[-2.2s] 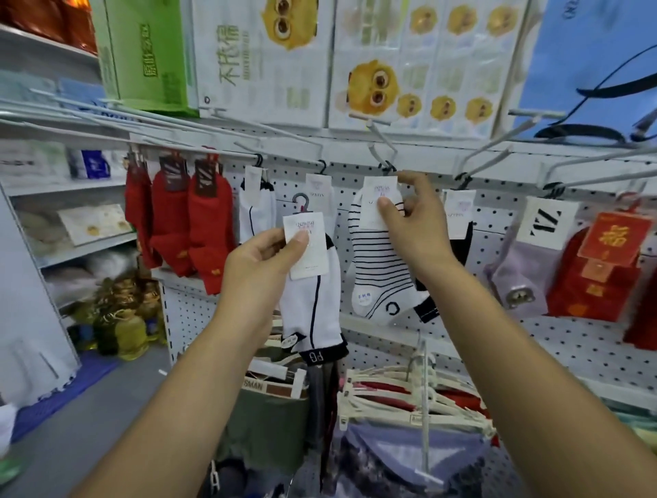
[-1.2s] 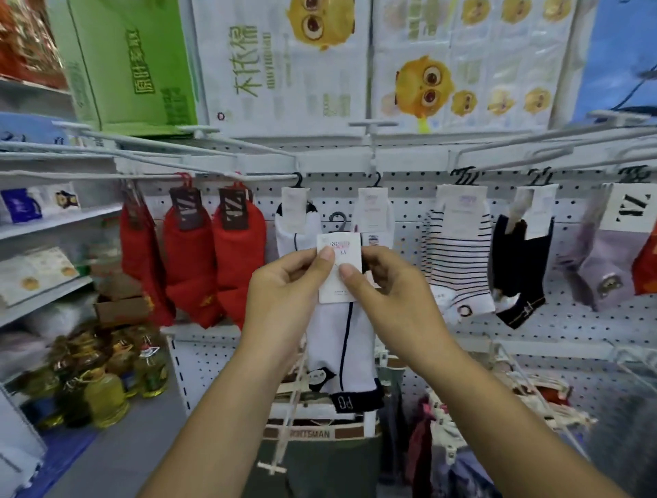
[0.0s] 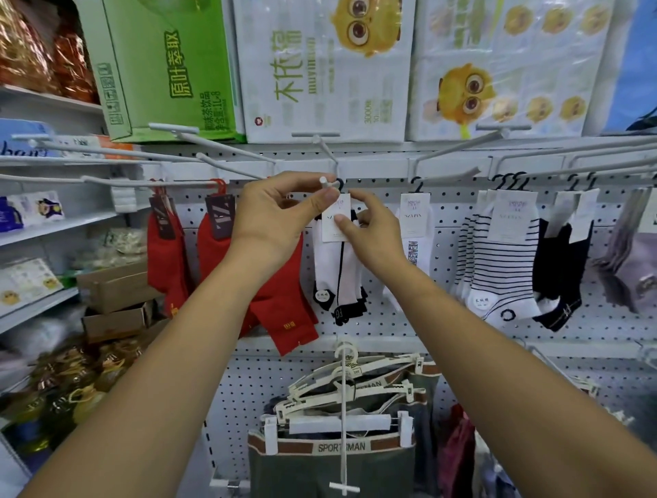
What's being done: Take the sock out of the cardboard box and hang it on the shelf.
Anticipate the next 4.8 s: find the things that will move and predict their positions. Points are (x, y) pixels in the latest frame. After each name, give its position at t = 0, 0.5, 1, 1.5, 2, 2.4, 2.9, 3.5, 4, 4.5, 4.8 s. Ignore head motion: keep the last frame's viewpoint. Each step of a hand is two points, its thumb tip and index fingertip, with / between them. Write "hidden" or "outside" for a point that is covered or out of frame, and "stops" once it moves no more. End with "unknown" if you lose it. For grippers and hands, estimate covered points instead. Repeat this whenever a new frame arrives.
left hand: (333, 193)/(330, 180) (332, 240)/(331, 223) outside unknown
right hand: (339, 214)/(346, 191) (365, 253)/(381, 226) outside unknown

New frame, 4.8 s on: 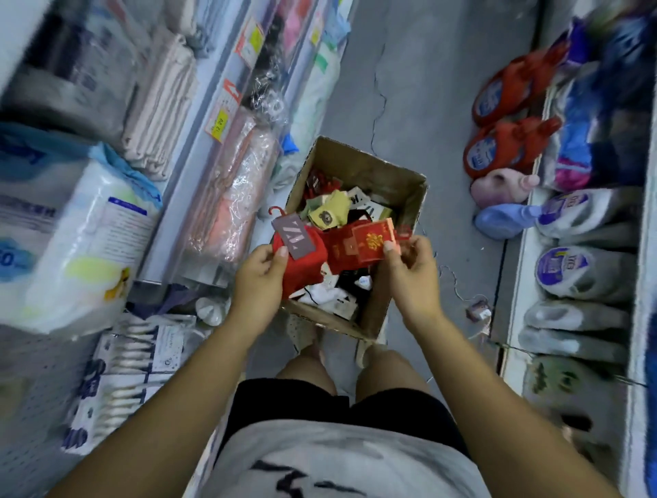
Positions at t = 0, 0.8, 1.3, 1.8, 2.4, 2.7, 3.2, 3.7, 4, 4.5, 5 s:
red socks with grey tag: (300, 257) outside outside hidden hidden hidden hidden hidden hidden hidden hidden
red socks with red-gold tag: (357, 244) (464, 488) outside hidden hidden hidden hidden hidden hidden hidden hidden
left hand: (283, 248)/(292, 256) outside/(306, 493) unknown
right hand: (387, 240)/(390, 246) (470, 455)/(435, 436) unknown

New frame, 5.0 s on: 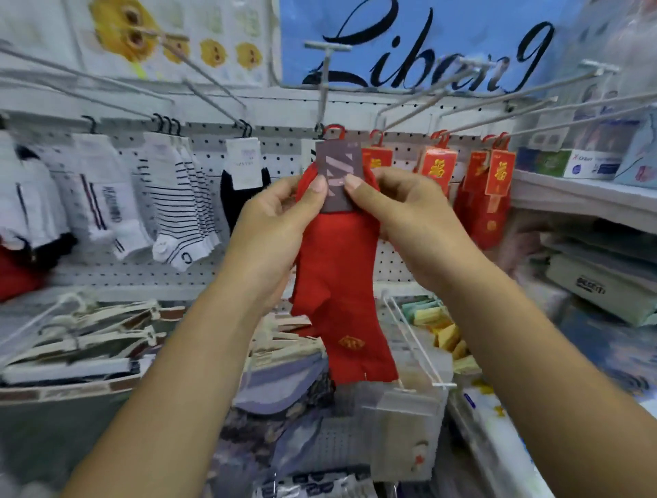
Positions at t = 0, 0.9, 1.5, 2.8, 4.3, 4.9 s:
red socks with grey tag: (341, 262) outside outside outside hidden hidden
left hand: (326, 182)/(335, 182) outside outside outside outside outside
right hand: (350, 180)/(339, 188) outside outside outside outside unknown

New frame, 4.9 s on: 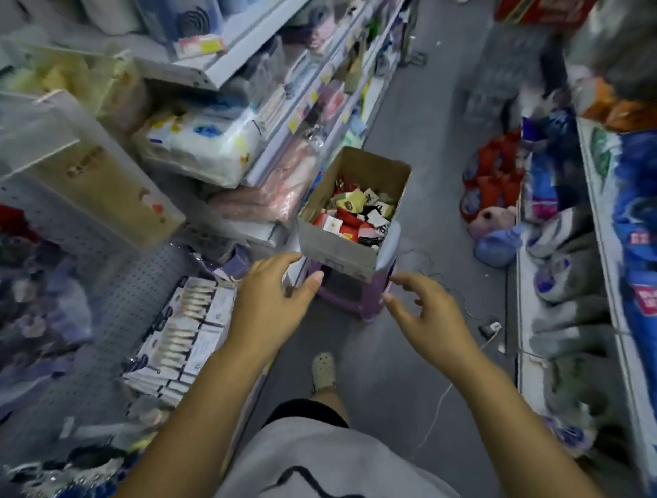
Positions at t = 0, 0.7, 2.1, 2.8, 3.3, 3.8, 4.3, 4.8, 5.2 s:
yellow bear socks: (352, 200) (352, 200) (357, 177) (361, 157) (356, 176) (252, 268) outside outside outside
green bear socks: hidden hidden hidden (389, 169) (392, 184) (292, 239) (48, 432) outside outside
left hand: (317, 275)/(301, 255) (324, 180)/(314, 184) (324, 184)/(312, 192) (355, 149)/(356, 151) (346, 169)/(345, 167) (239, 266)/(239, 262) unknown
right hand: (384, 297)/(386, 282) (381, 190)/(383, 191) (362, 169)/(368, 180) (390, 147)/(396, 160) (405, 163)/(400, 161) (299, 222)/(296, 218) outside outside unknown

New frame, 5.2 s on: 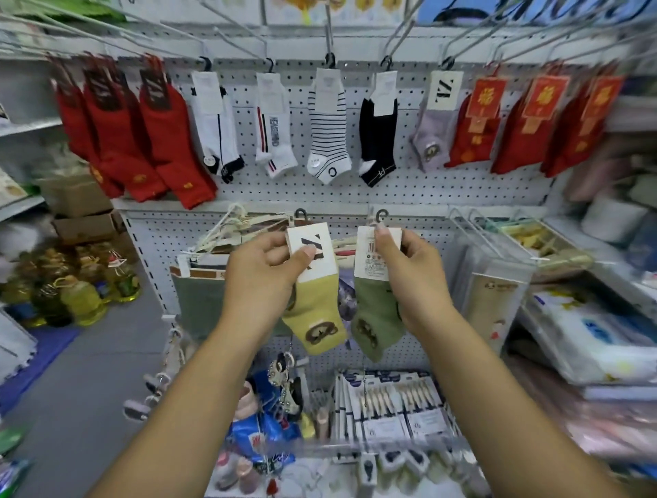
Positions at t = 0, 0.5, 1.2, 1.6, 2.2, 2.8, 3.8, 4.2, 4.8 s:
yellow bear socks: (313, 291) (371, 262) (395, 169) (388, 167) (402, 161) (425, 130) (429, 136) (429, 136) hidden
green bear socks: (377, 294) (424, 277) (463, 133) (449, 124) (463, 123) hidden hidden hidden hidden
left hand: (312, 249)/(306, 236) (377, 199)/(382, 196) (421, 97)/(427, 104) (421, 91)/(424, 95) (448, 85)/(443, 92) (416, 56)/(392, 47) (425, 135)/(413, 107) (478, 316)/(476, 296) outside
right hand: (376, 222)/(366, 244) (406, 199)/(401, 185) (480, 83)/(487, 69) (458, 73)/(463, 56) (472, 86)/(466, 80) (472, 63)/(468, 44) (477, 144)/(481, 130) (541, 334)/(544, 322) outside

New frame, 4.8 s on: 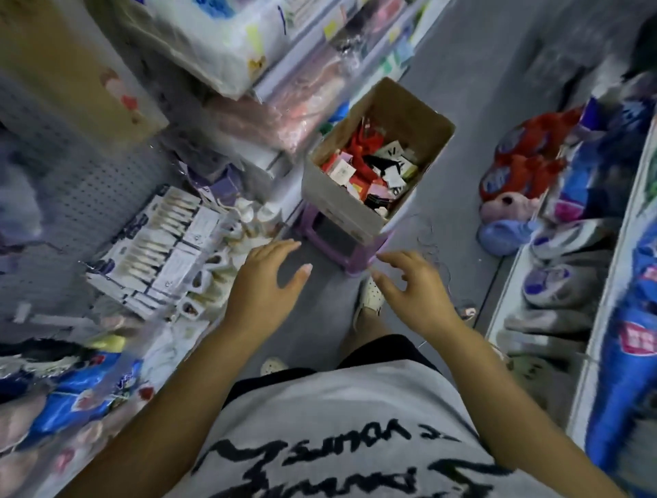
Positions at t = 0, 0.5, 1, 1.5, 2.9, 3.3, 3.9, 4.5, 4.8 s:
second white socks with black trim: hidden (367, 160) (343, 191) (348, 170) (340, 169) (348, 159) (389, 152) (341, 158) (245, 237)
second red socks with red-gold tag: hidden (362, 172) (362, 172) (362, 172) (359, 170) (389, 133) (415, 116) (370, 125) (285, 213)
left hand: (307, 266)/(299, 246) (349, 169)/(329, 163) (330, 172)/(333, 174) (332, 160)/(318, 162) (338, 160)/(331, 158) (343, 154)/(346, 152) (388, 111)/(384, 125) (319, 95)/(341, 133) (250, 213)/(246, 222)
right hand: (375, 275)/(375, 260) (413, 167)/(408, 164) (347, 185)/(352, 189) (358, 165)/(354, 177) (357, 160)/(361, 169) (401, 119)/(404, 127) (438, 97)/(427, 109) (364, 130)/(346, 129) (292, 155)/(261, 187)

